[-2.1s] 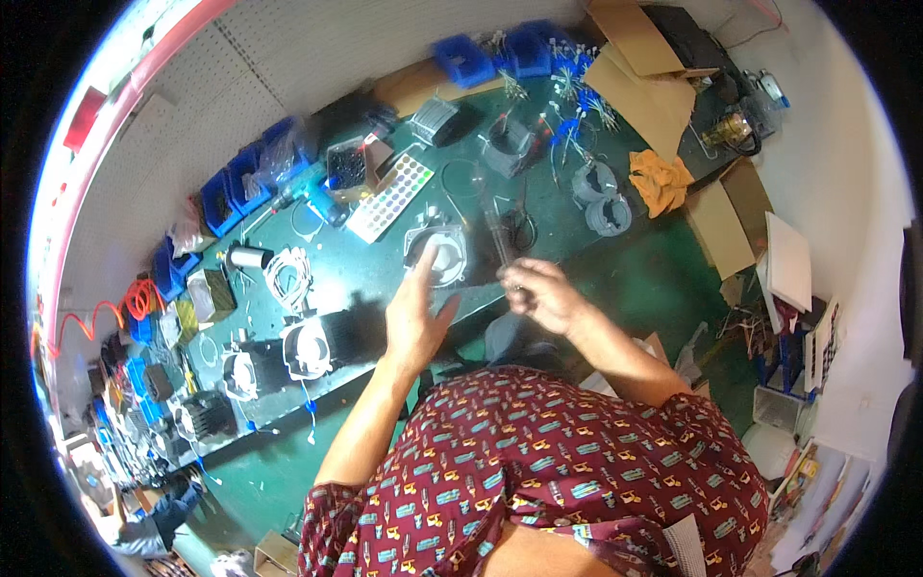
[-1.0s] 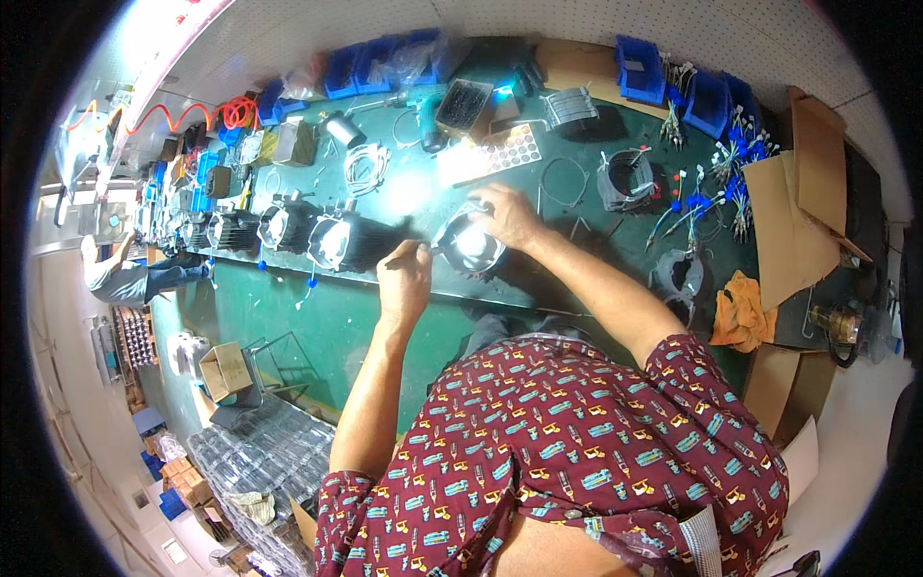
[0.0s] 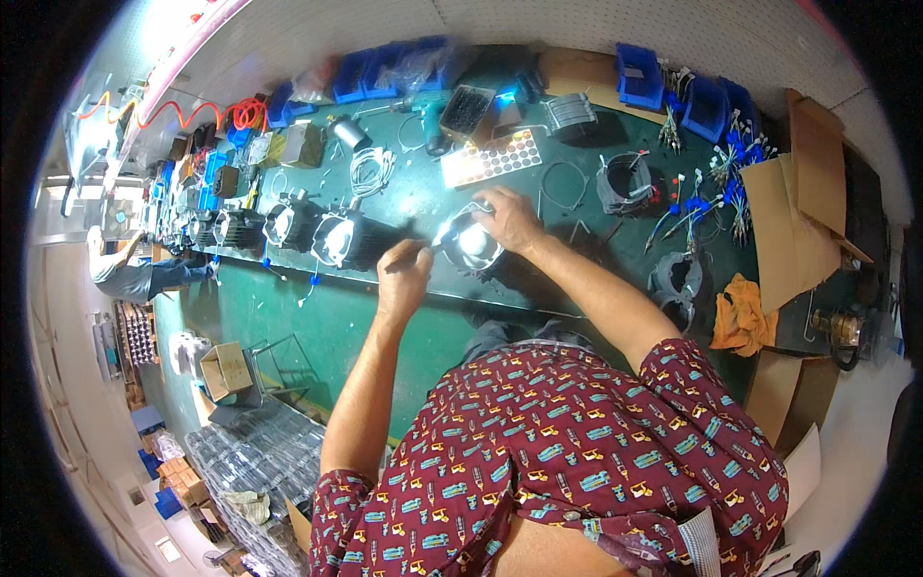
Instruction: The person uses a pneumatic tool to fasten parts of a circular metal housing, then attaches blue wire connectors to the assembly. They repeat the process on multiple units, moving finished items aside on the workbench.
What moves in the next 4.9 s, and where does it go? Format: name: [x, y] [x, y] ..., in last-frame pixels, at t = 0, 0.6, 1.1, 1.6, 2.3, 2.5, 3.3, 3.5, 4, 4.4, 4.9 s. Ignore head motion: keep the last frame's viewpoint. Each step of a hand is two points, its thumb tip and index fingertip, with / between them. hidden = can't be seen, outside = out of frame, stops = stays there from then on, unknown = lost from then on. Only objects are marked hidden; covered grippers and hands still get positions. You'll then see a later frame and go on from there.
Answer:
metal wrench: [418, 255] [429, 241] [451, 285] [307, 266] [307, 245] [310, 246] [262, 259] [259, 250] [267, 221] [267, 226] [281, 257]
round finned metal housing: [339, 239] [339, 239] [339, 239] [339, 239] [347, 236] [344, 237] [320, 246] stops
round finned metal housing: [286, 226] [286, 226] [286, 226] [286, 226] [286, 226] [286, 226] [286, 226] [286, 226] [306, 220] [302, 221] [298, 224]
left hand: [426, 254]/[430, 251] [438, 241]/[433, 245] [457, 281]/[452, 269] [306, 262]/[312, 261] [311, 242]/[315, 247] [311, 246]/[315, 251] [266, 248]/[270, 244] [260, 247]/[264, 244] [267, 216]/[271, 225] [266, 222]/[268, 230] [284, 249]/[281, 243]
right hand: [476, 216]/[477, 199] [477, 214]/[482, 197] [484, 214]/[488, 197] [358, 215]/[357, 187] [347, 222]/[346, 207] [346, 223]/[345, 209] [346, 221]/[348, 198] [314, 206]/[316, 182] [307, 212]/[308, 199] stops

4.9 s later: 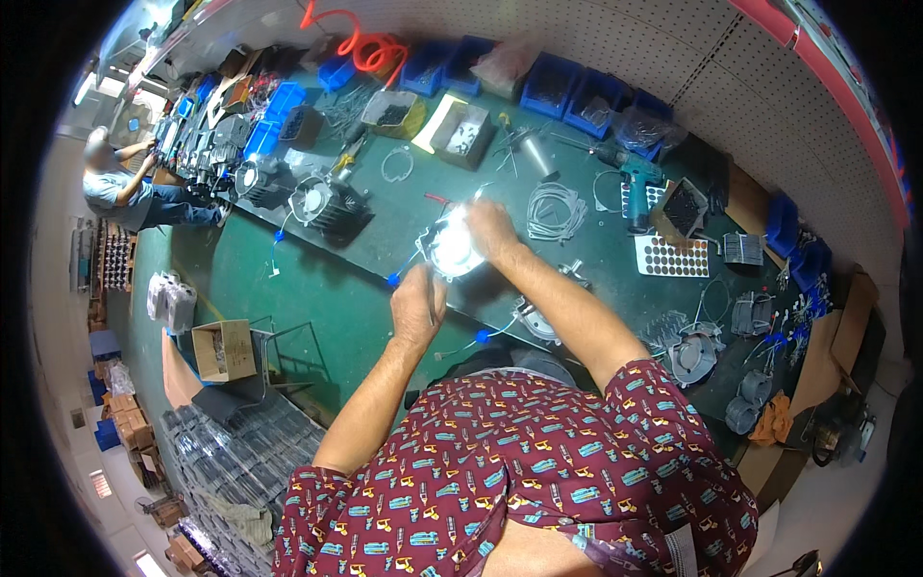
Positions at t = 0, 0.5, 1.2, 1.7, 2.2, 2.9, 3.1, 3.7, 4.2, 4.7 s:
metal wrench: [430, 287] [425, 276] [402, 223] [407, 228] [280, 233] [291, 201] [292, 207] [290, 232] [290, 191] [302, 227]
left hand: [439, 279]/[433, 268] [432, 273]/[426, 263] [408, 217]/[406, 230] [414, 224]/[407, 226] [285, 224]/[290, 219] [293, 198]/[298, 198] [297, 206]/[300, 206] [294, 228]/[295, 219] [294, 189]/[295, 195] [304, 225]/[304, 213]
right hand: [455, 226]/[455, 210] [454, 222]/[454, 206] [454, 224]/[455, 208] [455, 224]/[453, 208] [392, 192]/[402, 169] [334, 184]/[339, 172] stops

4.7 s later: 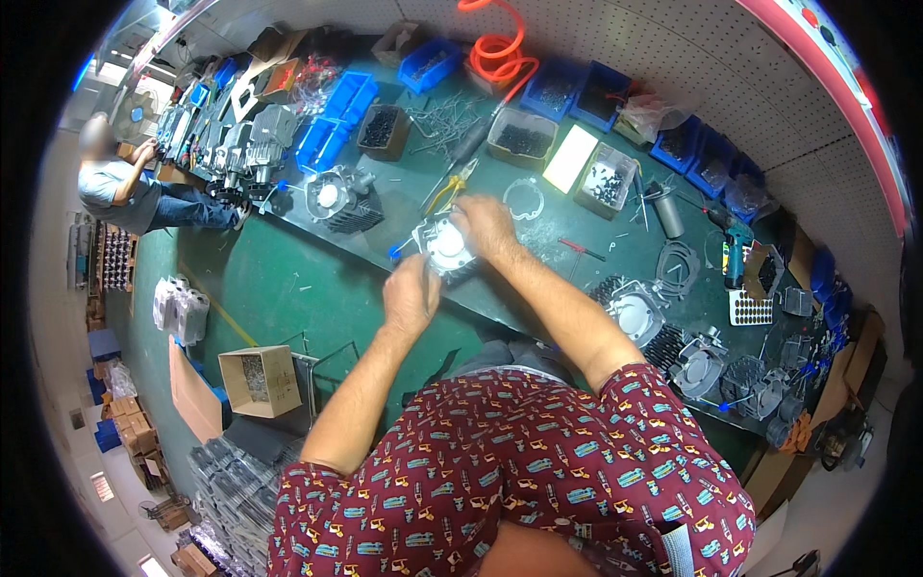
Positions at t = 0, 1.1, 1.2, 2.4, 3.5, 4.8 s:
metal wrench: [427, 274] [392, 219] [397, 216] [391, 222] [389, 230] [439, 282]
round finned metal housing: [447, 242] [453, 248] [453, 248] [449, 245] [449, 246] [477, 249]
left hand: [430, 273]/[427, 256] [392, 212]/[401, 225] [402, 208]/[405, 220] [401, 216]/[401, 232] [399, 225]/[401, 235] [448, 275]/[446, 261]
right hand: [455, 219]/[457, 206] [462, 220]/[465, 206] [463, 220]/[466, 206] [460, 220]/[463, 207] [459, 221]/[463, 207] [487, 221]/[491, 208]

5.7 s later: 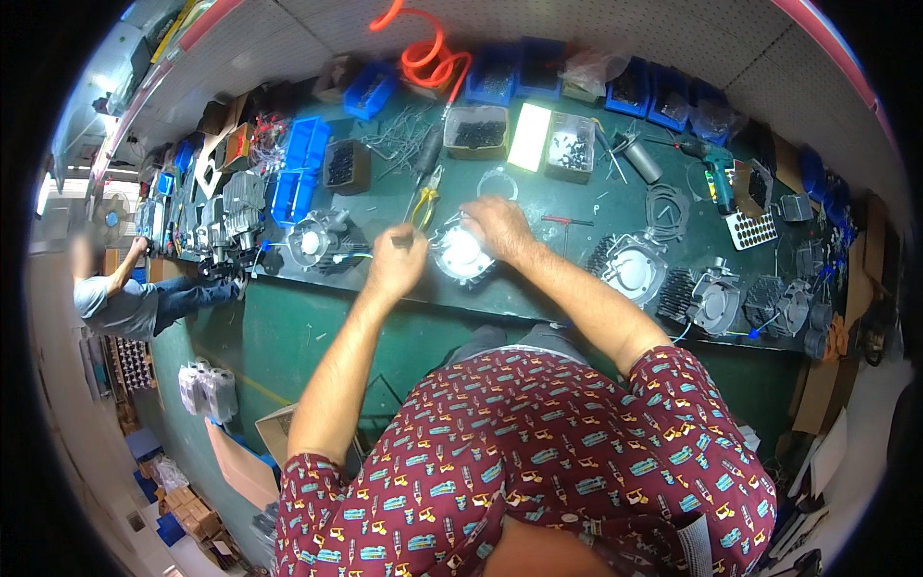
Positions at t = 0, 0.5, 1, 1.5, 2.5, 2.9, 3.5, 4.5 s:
metal wrench: [412, 242] [432, 294] [401, 229] [415, 237] [276, 265] [286, 263] [304, 277] [284, 229]
left hand: [422, 238]/[418, 246] [440, 284]/[435, 272] [406, 225]/[407, 239] [425, 233]/[425, 241] [277, 260]/[281, 255] [288, 260]/[290, 253] [306, 271]/[302, 258] [286, 224]/[288, 229]
right hand: [466, 223]/[466, 209] [465, 222]/[466, 209] [464, 223]/[464, 209] [466, 225]/[466, 211] [329, 222]/[329, 194] [327, 224]/[328, 214] stops

